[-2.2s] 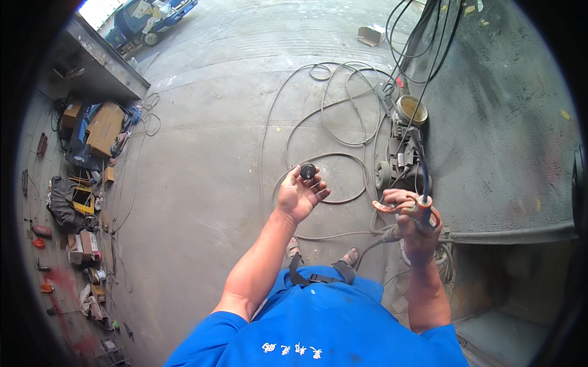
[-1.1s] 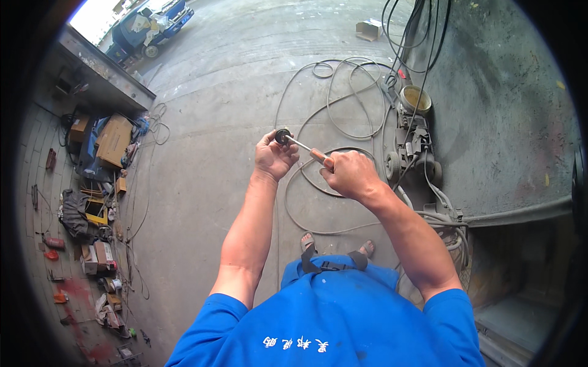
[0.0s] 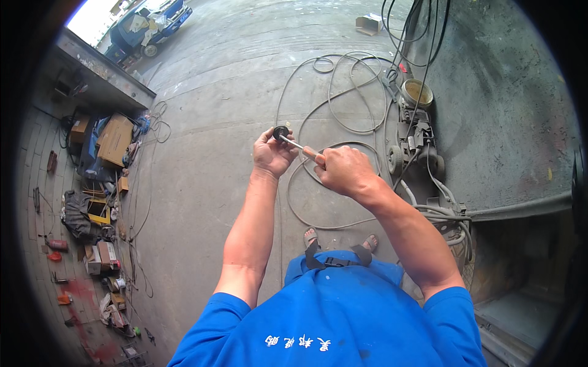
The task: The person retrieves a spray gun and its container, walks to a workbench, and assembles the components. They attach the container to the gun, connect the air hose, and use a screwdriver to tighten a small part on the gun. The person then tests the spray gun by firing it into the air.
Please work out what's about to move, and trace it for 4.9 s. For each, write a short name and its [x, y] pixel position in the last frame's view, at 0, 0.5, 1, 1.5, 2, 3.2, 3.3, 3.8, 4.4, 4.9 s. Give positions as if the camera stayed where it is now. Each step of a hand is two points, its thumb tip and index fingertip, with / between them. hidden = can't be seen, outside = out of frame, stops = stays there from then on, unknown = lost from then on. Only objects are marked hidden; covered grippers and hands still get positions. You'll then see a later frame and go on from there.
small round black air cap: [281, 134] [281, 134] [283, 129] [282, 121] [283, 133] [279, 134] [279, 134] [277, 136] [278, 134] [264, 127]
orange air blow gun: [313, 155] [314, 153] [315, 151] [333, 143] [320, 147] [311, 144] [310, 144] [309, 146] [309, 146] [322, 139]
long gray air hose: [407, 167] [406, 167] [408, 169] [407, 255] [410, 256] [404, 249] [403, 249] [402, 249] [403, 249] [400, 240]
left hand: [271, 128]/[288, 130] [270, 128]/[287, 131] [272, 125]/[290, 126] [280, 125]/[282, 120] [282, 139]/[285, 122] [276, 141]/[282, 123] [275, 141]/[282, 124] [273, 143]/[282, 125] [273, 142]/[284, 125] [261, 135]/[268, 116]
right hand: [319, 167]/[330, 170] [320, 166]/[330, 168] [325, 165]/[334, 166] [340, 162]/[351, 162] [332, 162]/[344, 162] [320, 153]/[336, 157] [320, 154]/[335, 158] [323, 158]/[330, 156] [316, 154]/[334, 158] [334, 155]/[348, 152]

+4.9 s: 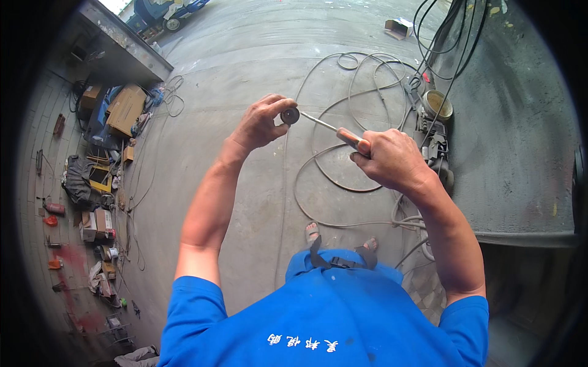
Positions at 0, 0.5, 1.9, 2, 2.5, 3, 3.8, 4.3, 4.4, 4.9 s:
small round black air cap: [289, 116] outside outside outside outside [290, 25] [263, 50] [208, 87] [212, 85] [225, 83]
orange air blow gun: [350, 139] [406, 186] [396, 203] [394, 204] [399, 204] [362, 75] [345, 90] [268, 101] [267, 101] [277, 102]
long gray air hose: [412, 251] [380, 232] [386, 245] [385, 244] [384, 243] [443, 245] [410, 231] [383, 232] [383, 231] [387, 236]
left hand: [285, 123]/[296, 105] outside unknown
right hand: [360, 156]/[374, 156] [391, 193]/[397, 182] [382, 213]/[388, 200] [381, 214]/[387, 201] [384, 211]/[391, 197] [369, 97]/[381, 109] [342, 106]/[332, 87] [279, 116]/[296, 118] [279, 114]/[293, 116] [289, 114]/[306, 114]

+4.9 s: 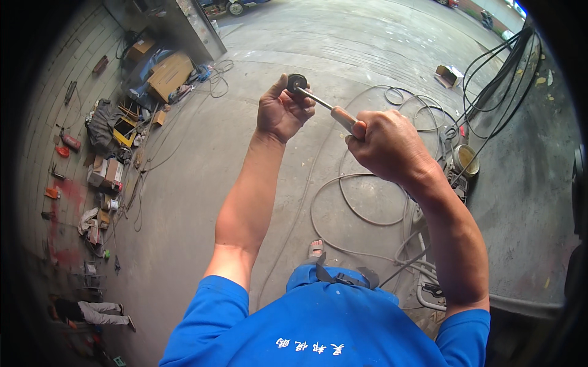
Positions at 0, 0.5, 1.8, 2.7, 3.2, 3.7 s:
small round black air cap: [297, 84] [306, 84] [517, 268] [540, 316] [534, 320] [462, 246]
orange air blow gun: [346, 120] [367, 135] [490, 287] [499, 321] [499, 337] [438, 310]
long gray air hose: [407, 264] [410, 268] [434, 358] outside [420, 361] [420, 292]
left hand: [279, 74]/[304, 82] [289, 76]/[313, 83] [521, 258]/[513, 282] [545, 310]/[531, 332] [541, 314]/[529, 327] [468, 243]/[461, 252]
right hand: [354, 134]/[367, 139] [371, 153]/[381, 160] [482, 296]/[475, 295] [447, 324]/[450, 317] [430, 327]/[430, 322] [420, 311]/[419, 311]

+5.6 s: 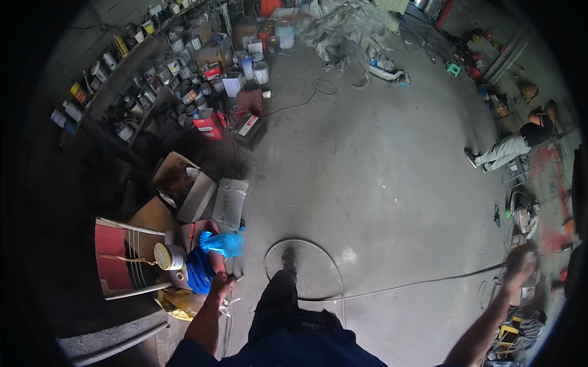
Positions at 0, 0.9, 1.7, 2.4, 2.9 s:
small round black air cap: [233, 280] [276, 86] [262, 29] [267, 16] [262, 8]
long gray air hose: [427, 281] [365, 83] outside [262, 9] [259, 6]
left hand: [237, 282]/[233, 281] [273, 82]/[277, 88] [259, 28]/[260, 30] [268, 15]/[266, 17] [265, 5]/[261, 9]
right hand: [529, 251]/[523, 245] [366, 67]/[367, 69] outside [224, 6]/[224, 5] [227, 1]/[226, 1]

